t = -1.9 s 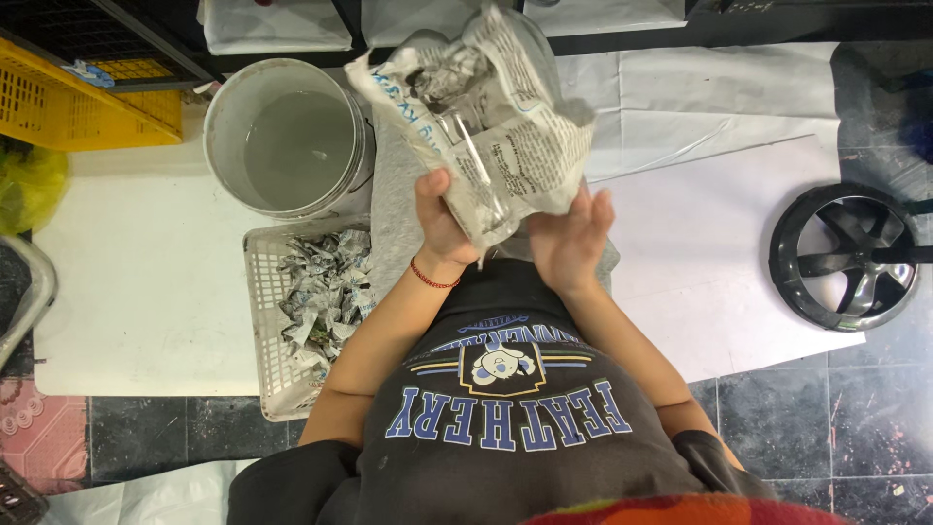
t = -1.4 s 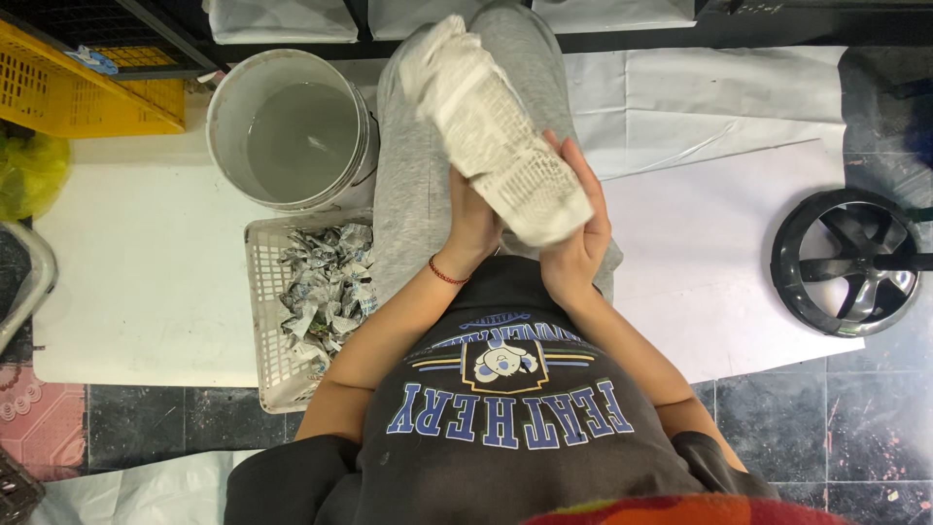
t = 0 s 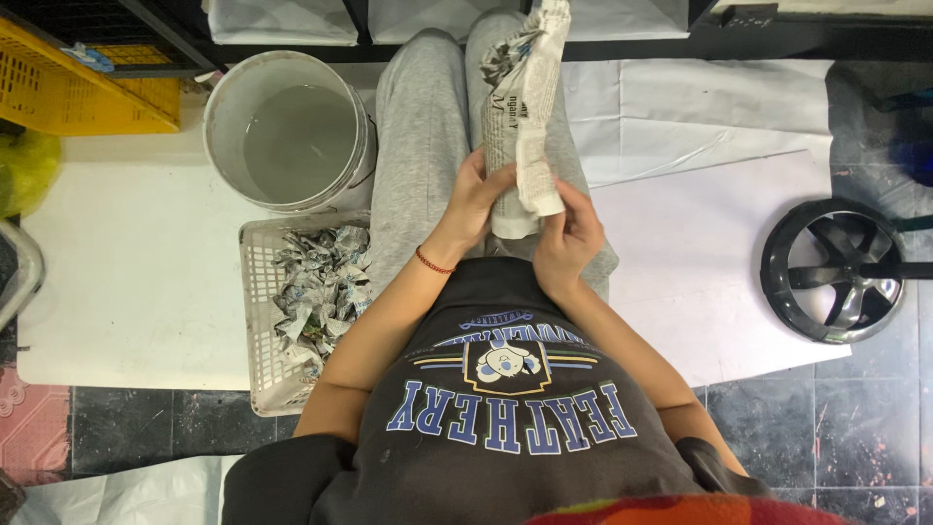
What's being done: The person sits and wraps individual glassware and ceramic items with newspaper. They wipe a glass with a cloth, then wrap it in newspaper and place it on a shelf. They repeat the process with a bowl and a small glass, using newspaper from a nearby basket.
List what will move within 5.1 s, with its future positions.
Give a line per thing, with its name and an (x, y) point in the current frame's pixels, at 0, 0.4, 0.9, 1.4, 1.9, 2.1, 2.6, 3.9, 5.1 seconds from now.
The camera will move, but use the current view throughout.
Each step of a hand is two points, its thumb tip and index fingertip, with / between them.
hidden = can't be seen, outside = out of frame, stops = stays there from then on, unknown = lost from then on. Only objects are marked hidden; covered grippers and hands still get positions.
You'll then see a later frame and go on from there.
newspaper-wrapped glass: (522, 131) (485, 123) (499, 160) (555, 175) (567, 187) (567, 186) (553, 197) (579, 193) (551, 228)
left hand: (518, 170)/(522, 139) (498, 155)/(515, 127) (551, 208)/(538, 169) (523, 227)/(481, 177) (538, 224)/(514, 195) (521, 226)/(512, 196) (505, 214)/(476, 184) (539, 242)/(556, 196) (548, 240)/(577, 218)
right hand: (554, 199)/(556, 184) (485, 224)/(511, 186) (567, 205)/(564, 167) (620, 203)/(607, 169) (629, 240)/(649, 200) (631, 235)/(647, 196) (617, 249)/(639, 209) (619, 215)/(620, 190) (600, 206)/(569, 197)

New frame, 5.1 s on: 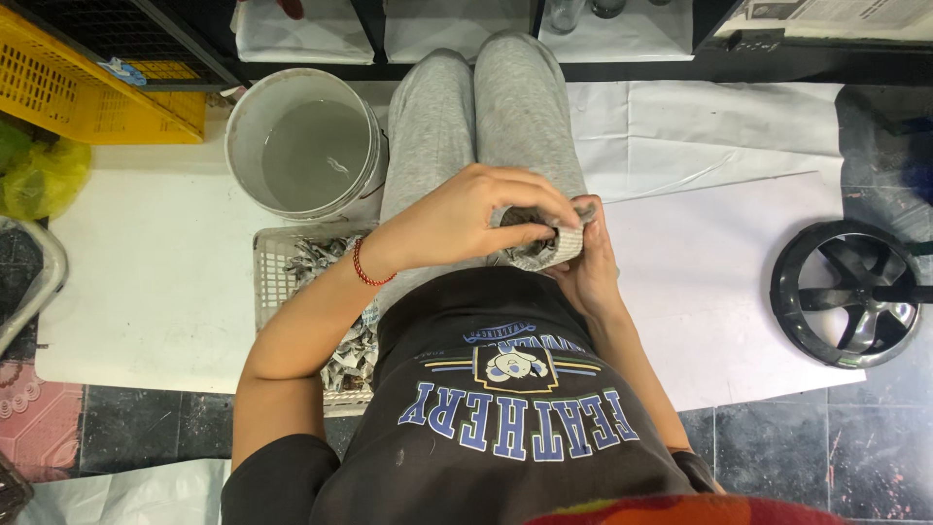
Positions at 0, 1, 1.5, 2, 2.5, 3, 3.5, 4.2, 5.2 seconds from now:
newspaper-wrapped glass: (551, 238) (515, 254) (488, 228) (428, 154) outside hidden hidden hidden hidden
left hand: (547, 246)/(574, 225) (493, 256)/(554, 218) (454, 238)/(504, 185) (410, 146)/(422, 117) (206, 13)/outside outside unknown
right hand: (599, 220)/(570, 212) (553, 226)/(528, 210) (512, 209)/(504, 206) (442, 186)/(447, 130) (231, 22)/outside outside outside (293, 169)/(276, 149) (384, 350)/(362, 337)

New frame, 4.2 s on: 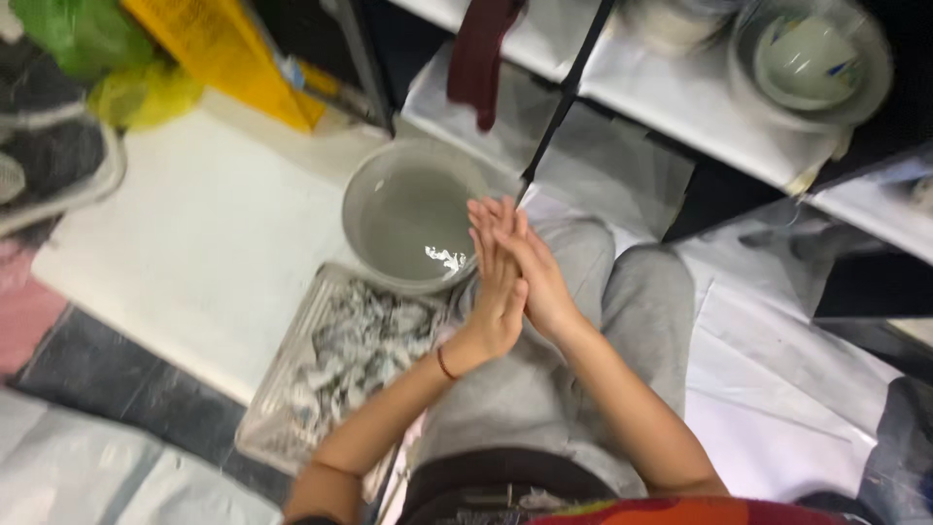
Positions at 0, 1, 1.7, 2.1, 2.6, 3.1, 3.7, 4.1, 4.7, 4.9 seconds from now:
newspaper sheet with green color print: hidden (339, 416) (335, 431) (341, 424) (463, 419) (603, 405) (615, 392) (616, 301) (577, 327) (606, 337)
left hand: (520, 281)/(506, 214) (392, 418)/(372, 399) (314, 434)/(311, 421) (323, 442)/(255, 430) (404, 404)/(396, 372) (535, 397)/(516, 333) (569, 278)/(569, 261) (572, 273)/(570, 258) (608, 414)/(614, 396) (621, 438)/(611, 415)
right hand: (502, 230)/(487, 201) (404, 397)/(391, 372) (360, 445)/(353, 395) (380, 392)/(371, 381) (486, 362)/(484, 350) (692, 386)/(692, 363) (710, 431)/(719, 407) (609, 463)/(692, 413) (625, 446)/(724, 395) (681, 417)/(708, 394)

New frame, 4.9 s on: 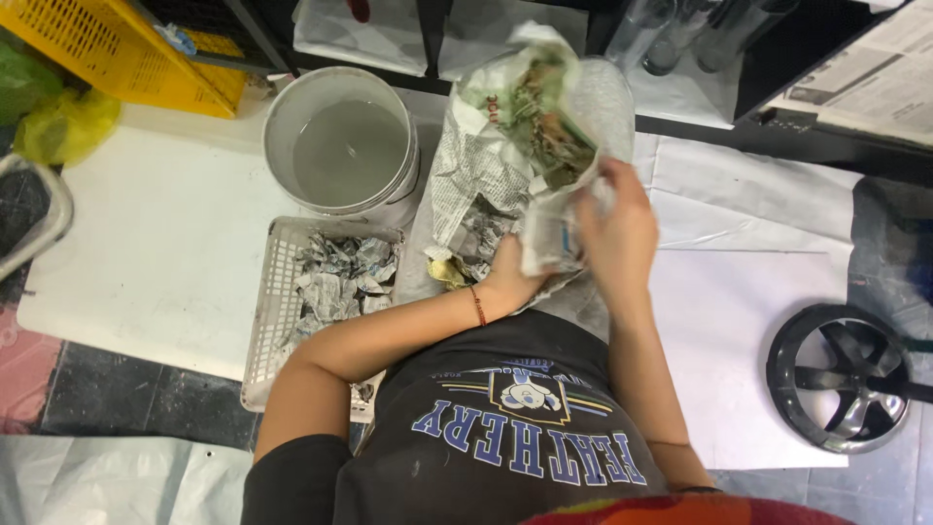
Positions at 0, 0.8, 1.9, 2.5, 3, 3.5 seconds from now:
newspaper sheet with green color print: (510, 160) (547, 159) (509, 143) (498, 72) (520, 93) (536, 109)
left hand: (567, 260)/(554, 245) (484, 176)/(471, 134) (522, 256)/(540, 216) (601, 95)/(601, 70) unknown
right hand: (580, 191)/(601, 159) (664, 224)/(664, 223) (650, 224)/(656, 192) outside unknown

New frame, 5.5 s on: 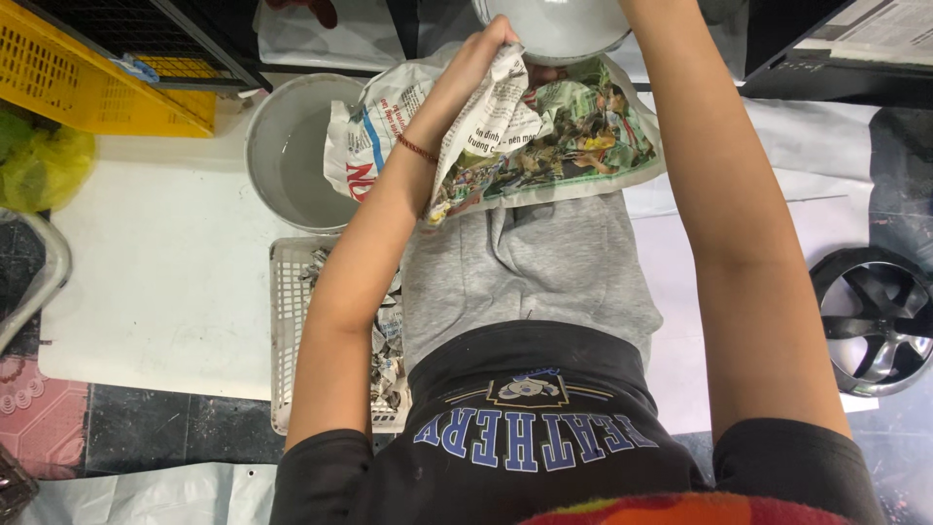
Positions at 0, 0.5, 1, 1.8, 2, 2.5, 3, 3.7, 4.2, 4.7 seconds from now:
newspaper sheet with green color print: (503, 139) (488, 150) (488, 154) (589, 176) (572, 180) (494, 169) (453, 180) (473, 181) (504, 176) (506, 188)
white bowl with blue pattern: (557, 20) (537, 26) (496, 20) (511, 151) (491, 138) (523, 164) (495, 193) (474, 178) hidden hidden
left hand: (507, 22)/(524, 57) (486, 66)/(521, 76) (458, 72)/(490, 98) (452, 177)/(452, 197) (429, 159)/(430, 181) (461, 180)/(462, 198) (448, 189)/(448, 171) (327, 138)/(335, 138) (500, 209)/(522, 190) (523, 215)/(532, 174)

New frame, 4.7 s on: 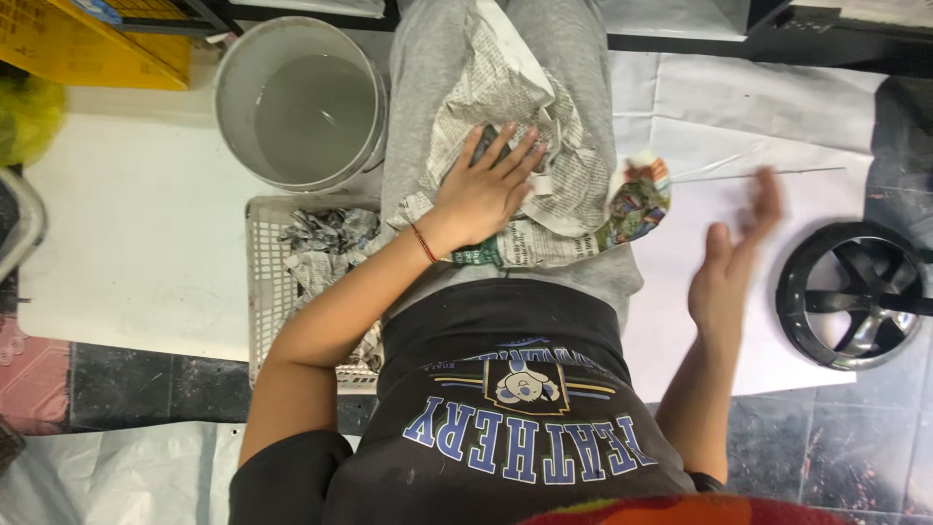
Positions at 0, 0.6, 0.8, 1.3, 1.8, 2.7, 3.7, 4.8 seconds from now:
newspaper sheet with green color print: (513, 160) (498, 142) (502, 144) (513, 129) (526, 120) (515, 134) (512, 150) (514, 140)
left hand: (530, 190)/(542, 146) (509, 210)/(508, 187) (479, 263)/(496, 200) (485, 193)/(487, 182) (513, 142)/(504, 98) (487, 208)/(523, 173) (494, 223)/(524, 178) (495, 199)/(518, 172)
right hand: (692, 221)/(727, 184) (525, 156)/(536, 130) (544, 149)/(536, 124) (555, 215)/(527, 168) (519, 171)/(540, 172) (501, 24)/(492, 49) (494, 48)/(513, 26) (511, 43)/(504, 47)

